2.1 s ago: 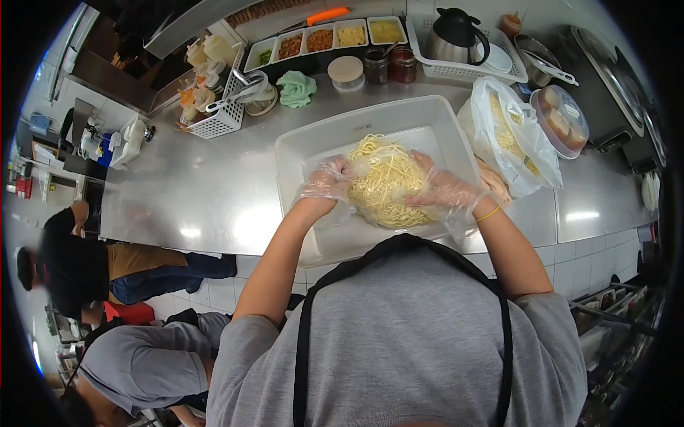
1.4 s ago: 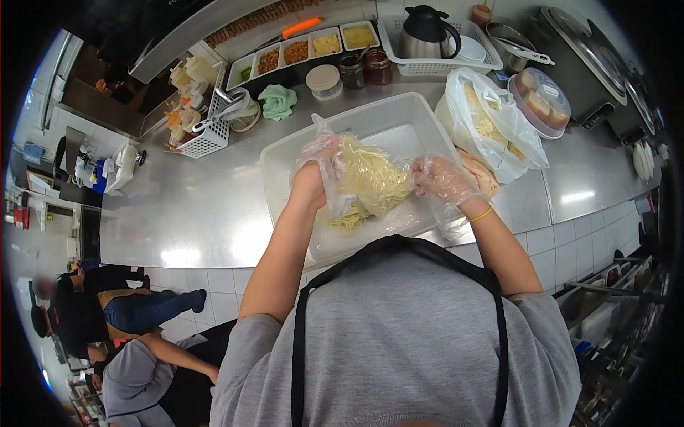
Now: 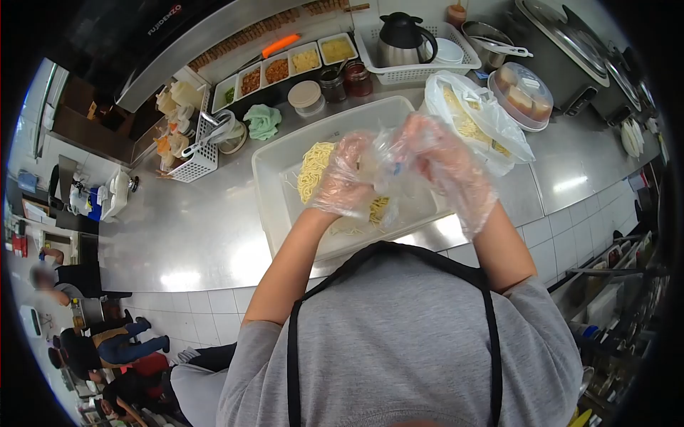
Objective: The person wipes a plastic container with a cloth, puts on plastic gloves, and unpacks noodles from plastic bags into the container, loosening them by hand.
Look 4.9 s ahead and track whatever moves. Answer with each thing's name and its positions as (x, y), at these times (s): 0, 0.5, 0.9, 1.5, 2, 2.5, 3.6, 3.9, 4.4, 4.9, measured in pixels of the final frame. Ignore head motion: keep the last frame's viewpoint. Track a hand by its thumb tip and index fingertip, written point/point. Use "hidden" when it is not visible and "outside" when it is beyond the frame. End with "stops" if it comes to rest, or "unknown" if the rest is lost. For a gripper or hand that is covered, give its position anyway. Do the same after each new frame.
loose pile of yellow noodles: (326, 173) (326, 173) (326, 173) (326, 173) (326, 173) (326, 173) (326, 173) (326, 173) (347, 181) (328, 184)
clear plastic noodle bag: (390, 156) (382, 162) (473, 94) (396, 131) (375, 130) stops
white plastic carrier bag: (477, 120) (477, 120) (477, 120) (477, 120) (472, 120) (472, 117) (474, 117) (473, 119) (488, 110) (490, 111)
compact bundle of yellow noodles: hidden hidden hidden hidden (465, 116) (455, 105) (452, 108) (457, 110) (485, 99) (496, 89)
left hand: (375, 177)/(365, 135) (346, 178)/(326, 149) (319, 180)/(298, 155) (350, 211)/(343, 175) (341, 204)/(337, 174) (341, 203)/(335, 174) (342, 205)/(333, 179) (340, 204)/(330, 179) (346, 199)/(333, 172) (385, 189)/(385, 169)
right hand: (410, 147)/(414, 141) (397, 170)/(389, 148) (480, 105)/(481, 94) (412, 153)/(410, 127) (486, 136)/(490, 132) (461, 126)/(459, 110) (448, 127)/(452, 128) (452, 124)/(462, 121) (514, 62)/(519, 69) (542, 43)/(537, 38)

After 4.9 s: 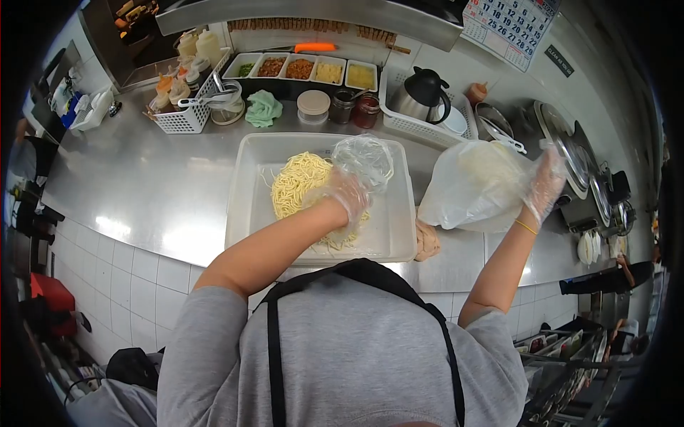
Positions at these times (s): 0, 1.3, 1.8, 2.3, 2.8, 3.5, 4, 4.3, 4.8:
loose pile of yellow noodles: (308, 194) (269, 198) stops
white plastic carrier bag: (474, 187) (459, 217) (459, 217) (452, 198) (459, 173) stops
compact bundle of yellow noodles: (486, 171) (479, 158) (344, 214) (343, 214) (343, 214) (341, 224) stops
knotted clear plastic noodle bag: hidden (487, 157) (345, 208) (345, 210) (345, 210) (343, 217) stops
left hand: (354, 219)/(361, 201) (395, 152)/(394, 115) (322, 177)/(320, 152) (317, 195)/(318, 180) (313, 187)/(312, 173) (358, 204)/(365, 189) (360, 190)/(356, 188) (353, 189)/(358, 179) (351, 194)/(359, 172)
right hand: (544, 149)/(541, 144) (548, 107)/(542, 102) (380, 182)/(382, 167) (460, 208)/(470, 196) (439, 172)/(446, 155) (363, 190)/(361, 181) (363, 201)/(372, 177) (364, 193)/(372, 175) (347, 180)/(355, 173)

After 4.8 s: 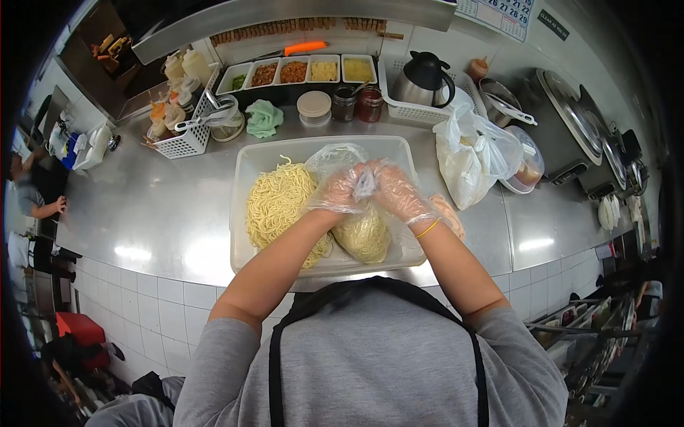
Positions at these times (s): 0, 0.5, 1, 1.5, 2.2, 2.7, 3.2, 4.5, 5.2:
compact bundle of yellow noodles: (362, 227) (366, 224) (364, 226) (371, 227) (372, 218) (401, 221) (401, 221) (401, 221) (381, 232)
knotted clear plastic noodle bag: (362, 219) (367, 217) (365, 219) (370, 220) (373, 213) (403, 216) (403, 216) (403, 216) (381, 225)
left hand: (367, 194)/(372, 170) (356, 188)/(357, 174) (358, 184)/(362, 172) (367, 181)/(358, 167) (343, 186)/(344, 166) (393, 192)/(404, 158) (457, 223)/(480, 218) (349, 163)/(346, 135) (379, 187)/(378, 172)
right hand: (361, 181)/(368, 172) (370, 183)/(371, 172) (360, 185)/(359, 170) (364, 172)/(363, 164) (393, 172)/(391, 161) (450, 146)/(456, 134) (531, 173)/(535, 168) (413, 183)/(424, 166) (379, 158)/(376, 158)

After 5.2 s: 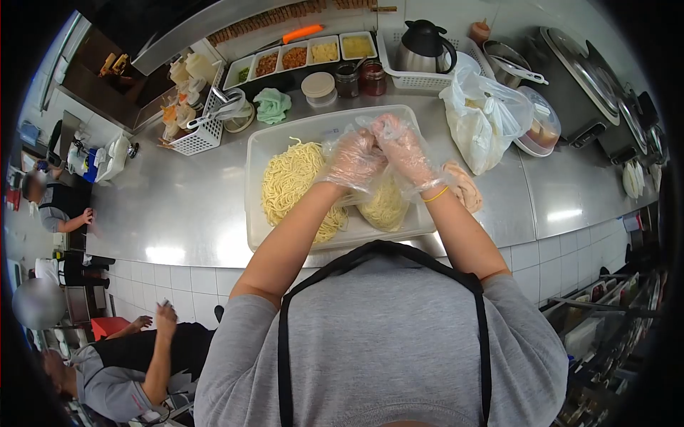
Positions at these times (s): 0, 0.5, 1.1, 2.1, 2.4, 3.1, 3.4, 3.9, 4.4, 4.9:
compact bundle of yellow noodles: (383, 197) (384, 189) (388, 199) (373, 193) (372, 195) (381, 193) (371, 185) (372, 170) (372, 172) (375, 188)
knotted clear plastic noodle bag: (382, 190) (385, 182) (387, 194) (373, 184) (371, 189) (381, 193) (370, 187) (371, 175) (371, 176) (375, 186)
left hand: (384, 156)/(383, 142) (369, 154)/(366, 149) (369, 155)/(364, 147) (359, 149)/(360, 138) (363, 148)/(362, 135) (360, 179)/(359, 176) (359, 154)/(345, 136) (364, 138)/(359, 130) (362, 143)/(358, 132) (373, 157)/(375, 146)
right hand: (376, 126)/(376, 127) (404, 111)/(402, 114) (379, 166)/(380, 149) (383, 149)/(384, 138) (368, 142)/(367, 135) (374, 128)/(375, 125) (375, 134)/(375, 134) (387, 142)/(385, 139) (389, 157)/(385, 148) (381, 146)/(384, 141)

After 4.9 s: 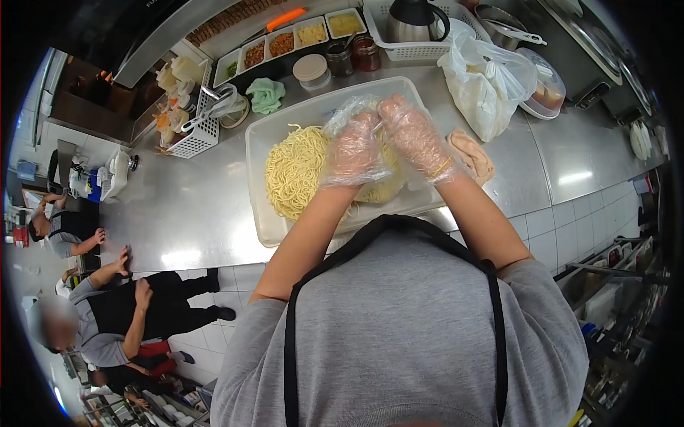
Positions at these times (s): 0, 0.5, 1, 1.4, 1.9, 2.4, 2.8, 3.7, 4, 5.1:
compact bundle of yellow noodles: (382, 165) (387, 163) (380, 145) (383, 139) (383, 146) (381, 153) (394, 148) (385, 146) (382, 148) (380, 160)
knotted clear plastic noodle bag: (382, 163) (387, 163) (377, 137) (379, 139) (380, 142) (380, 151) (391, 146) (380, 135) stops
left hand: (377, 133)/(377, 121) (375, 152)/(375, 146) (367, 118)/(363, 109) (364, 114)/(359, 109) (364, 126)/(361, 118) (362, 132)/(356, 127) (367, 160)/(364, 160) (344, 135)/(341, 132) (351, 140)/(345, 137) (362, 115)/(360, 110)
right hand: (383, 121)/(385, 115) (385, 104)/(386, 102) (372, 109)/(365, 104) (387, 97)/(388, 95) (390, 135)/(376, 108) (367, 124)/(364, 115) (387, 85)/(388, 84) (406, 132)/(397, 118) (403, 119)/(399, 114) (380, 98)/(383, 103)

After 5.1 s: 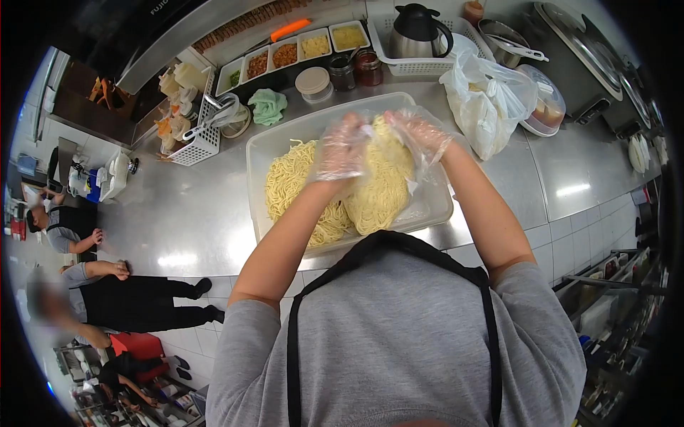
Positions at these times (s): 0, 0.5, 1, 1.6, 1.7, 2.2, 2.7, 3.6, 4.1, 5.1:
compact bundle of yellow noodles: (379, 179) (378, 183) (376, 189) (376, 177) (376, 180) (370, 166) (372, 174) (387, 174) stops
knotted clear plastic noodle bag: (377, 155) (377, 153) (378, 140) (378, 139) (375, 136) (361, 81) (344, 109) (430, 92) (543, 79) hidden
left hand: (363, 134)/(362, 128) (368, 128)/(366, 125) (375, 126)/(374, 119) (377, 137)/(372, 134) (374, 133)/(369, 130) (322, 23)/(314, 24) (355, 152)/(346, 133) (417, 140)/(426, 106) (464, 89)/(466, 70) (340, 143)/(337, 139)
right hand: (382, 118)/(384, 121) (381, 145)/(380, 122) (381, 135)/(379, 129) (386, 135)/(388, 137) (382, 138)/(381, 134) (375, 158)/(382, 118) (377, 152)/(390, 136) (439, 115)/(446, 84) (543, 98)/(550, 92) (485, 143)/(485, 125)

